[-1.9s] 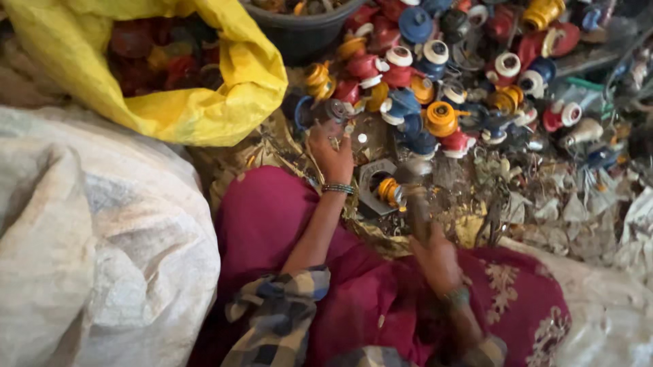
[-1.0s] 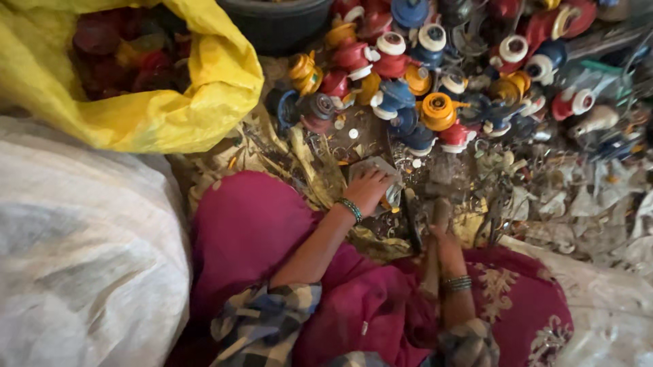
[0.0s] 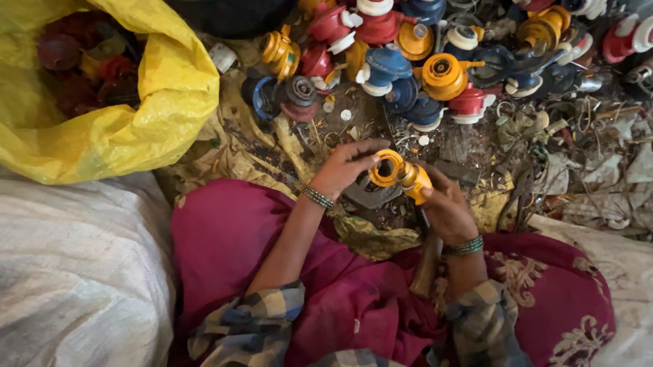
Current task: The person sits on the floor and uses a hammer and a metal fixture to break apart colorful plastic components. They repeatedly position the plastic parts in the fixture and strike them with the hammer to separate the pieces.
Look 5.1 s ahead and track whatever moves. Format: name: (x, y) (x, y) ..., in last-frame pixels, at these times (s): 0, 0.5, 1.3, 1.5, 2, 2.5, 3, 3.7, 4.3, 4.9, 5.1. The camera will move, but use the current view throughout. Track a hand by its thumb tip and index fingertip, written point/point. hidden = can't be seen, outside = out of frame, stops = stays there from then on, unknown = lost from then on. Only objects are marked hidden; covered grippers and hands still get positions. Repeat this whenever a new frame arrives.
yellow regulator body with metal core: (413, 180) (420, 178) (416, 185) (417, 184) (414, 184) (438, 179) (394, 193) (433, 183) (453, 192) (460, 197) (467, 193)
yellow plastic ring: (386, 168) (372, 192) (348, 102) outside (284, 181) stops
small metal coil spring: hidden hidden hidden hidden (394, 184) (391, 164) (363, 159) (392, 187) hidden hidden hidden
left hand: (378, 159)/(387, 146) (401, 183)/(400, 146) (344, 56)/(346, 55) (330, 23)/outside (416, 205)/(421, 167) (399, 173)/(404, 150) (375, 146)/(376, 143) (383, 190)/(389, 178) (385, 204)/(380, 190) outside (303, 141)/(306, 122)
right hand: (423, 189)/(414, 162) (442, 173)/(414, 169) (441, 176)/(412, 170) (442, 174)/(412, 169) (439, 177)/(423, 177) (465, 173)/(451, 168) (388, 193)/(405, 177) (465, 173)/(433, 176) (475, 179)/(454, 175) (479, 180)/(461, 175) (489, 179)/(463, 172)

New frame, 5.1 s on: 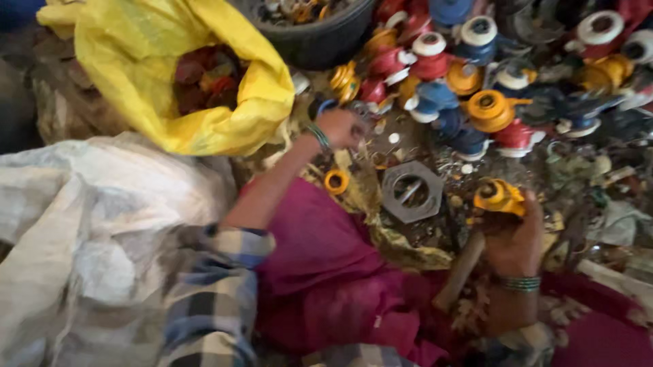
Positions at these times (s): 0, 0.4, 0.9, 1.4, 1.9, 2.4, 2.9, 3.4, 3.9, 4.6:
hammer with wooden handle: (469, 257) (469, 257) (469, 257) (469, 257) (469, 257) (469, 257) (484, 230) (484, 227) (435, 212) (410, 212)
yellow regulator body with metal core: (499, 198) (492, 195) (489, 191) (479, 190) (480, 189) (448, 171) (391, 178) (393, 180) (392, 183) (391, 188)
left hand: (358, 146)/(364, 132) (349, 163)/(348, 161) (371, 33)/outside (470, 207)/(484, 168) (459, 194)/(482, 167) (454, 187)/(447, 149) (395, 191)/(385, 166) (386, 192)/(380, 183) (383, 193)/(379, 188) (379, 191)/(376, 189)
right hand: (532, 194)/(506, 186) (523, 193)/(500, 188) (520, 185)/(482, 182) (506, 186)/(479, 185) (512, 186)/(478, 181) (483, 188)/(440, 188) (470, 231)/(504, 217) (483, 216)/(479, 219) (422, 249)/(445, 236) (405, 244)/(429, 224)

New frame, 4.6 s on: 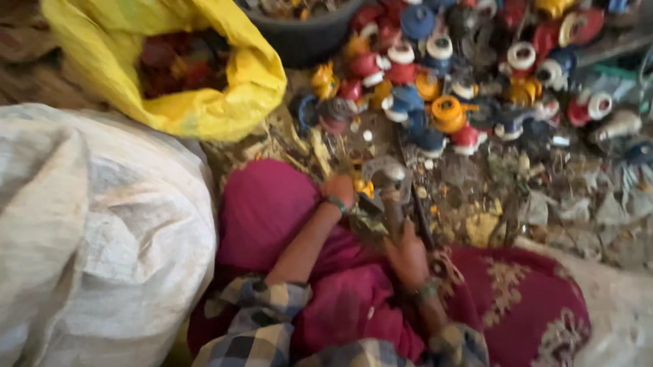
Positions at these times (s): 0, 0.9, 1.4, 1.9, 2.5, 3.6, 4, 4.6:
hammer with wooden handle: (392, 202) (393, 211) (408, 212) (420, 221) (394, 216) (413, 220) (457, 209) (450, 217)
right hand: (385, 233)/(405, 214) (385, 242)/(402, 228) (395, 246)/(413, 229) (398, 240)/(419, 231) (389, 247)/(409, 230) (393, 237)/(411, 226) (427, 238)/(455, 228) (419, 245)/(449, 232)

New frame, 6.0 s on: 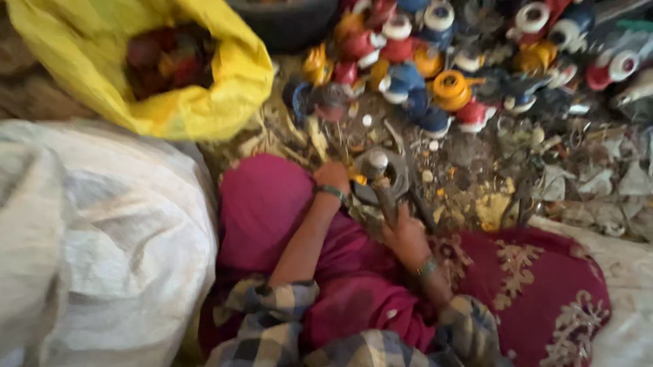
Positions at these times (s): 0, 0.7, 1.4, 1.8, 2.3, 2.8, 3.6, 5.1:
hammer with wooden handle: (384, 192) (384, 196) (397, 191) (411, 198) (448, 194) (448, 208) (461, 191) (452, 208)
yellow regulator body with metal core: (356, 176) (355, 178) (359, 184) (359, 185) (354, 183) (374, 159) (416, 181) (354, 172)
left hand: (344, 178)/(342, 180) (342, 178)/(341, 181) (344, 174)/(343, 178) (345, 181)/(344, 185) (355, 186)/(349, 181) (371, 158)/(368, 143) (418, 188)/(421, 160) (351, 163)/(338, 155)
right hand: (385, 228)/(401, 209) (388, 228)/(413, 208) (393, 227)/(410, 209) (398, 226)/(424, 208) (437, 205)/(441, 202) (437, 214)/(453, 217) (423, 200)/(421, 187) (442, 226)/(443, 209)

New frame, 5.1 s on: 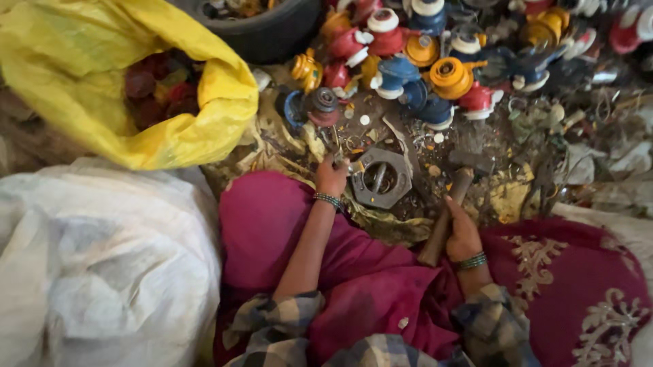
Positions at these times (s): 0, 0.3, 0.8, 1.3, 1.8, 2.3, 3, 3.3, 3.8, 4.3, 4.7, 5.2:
hammer with wooden handle: (456, 199) (443, 198) (367, 201) (392, 207) (429, 218) (429, 215) (429, 214) (426, 211) (382, 191) (386, 188) (398, 181) (401, 176)
yellow regulator body with metal core: (352, 167) (355, 165) (352, 169) (358, 181) (364, 194) (363, 174) (360, 162) (358, 162) (352, 165) stops
left hand: (347, 158)/(334, 151) (343, 149)/(347, 164) (336, 150)/(348, 152) (370, 177)/(364, 166) (367, 209)/(365, 189) (367, 186)/(356, 164) (354, 164)/(344, 155) (353, 170)/(344, 153) (353, 170)/(348, 161) (343, 169)/(344, 159) stops
right hand: (448, 218)/(449, 199) (430, 216)/(440, 209) (374, 233)/(387, 211) (388, 241)/(407, 221) (421, 233)/(425, 225) (418, 228)/(424, 220) (419, 227)/(424, 221) (415, 228)/(425, 219) (380, 223)/(397, 204) (382, 222)/(402, 200) (390, 223)/(412, 199) (392, 221)/(414, 204)

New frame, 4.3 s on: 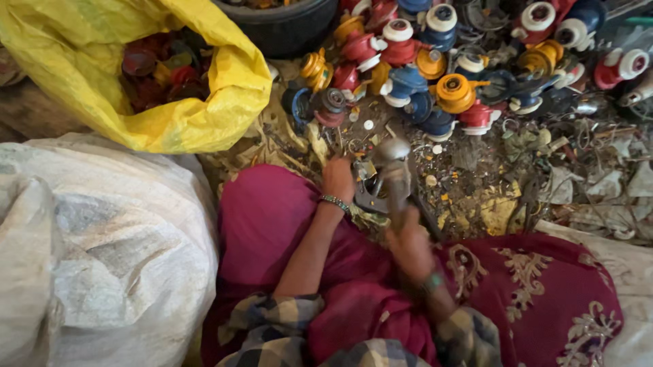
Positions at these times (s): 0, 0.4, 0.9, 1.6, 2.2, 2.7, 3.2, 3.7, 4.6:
hammer with wooden handle: (397, 192) (413, 185) (416, 180) (432, 194) (433, 204) (433, 204) (433, 204) (433, 204) hidden
yellow regulator body with metal core: (360, 169) (358, 169) (360, 170) (352, 172) (367, 143) (336, 130) (335, 130) (341, 128) (333, 136)
left hand: (350, 171)/(352, 161) (343, 169)/(345, 164) (344, 172)/(350, 162) (343, 172)/(345, 169) (365, 154)/(366, 130) (336, 137)/(326, 116) (339, 131)/(330, 113) (344, 133)/(334, 115) (333, 141)/(340, 138)
right hand: (389, 225)/(409, 205) (400, 226)/(422, 204) (402, 224)/(424, 209) (423, 221)/(432, 211) (419, 189)/(420, 181) (364, 170)/(361, 160) (384, 172)/(391, 168) (383, 172)/(389, 168) (346, 131)/(358, 101)

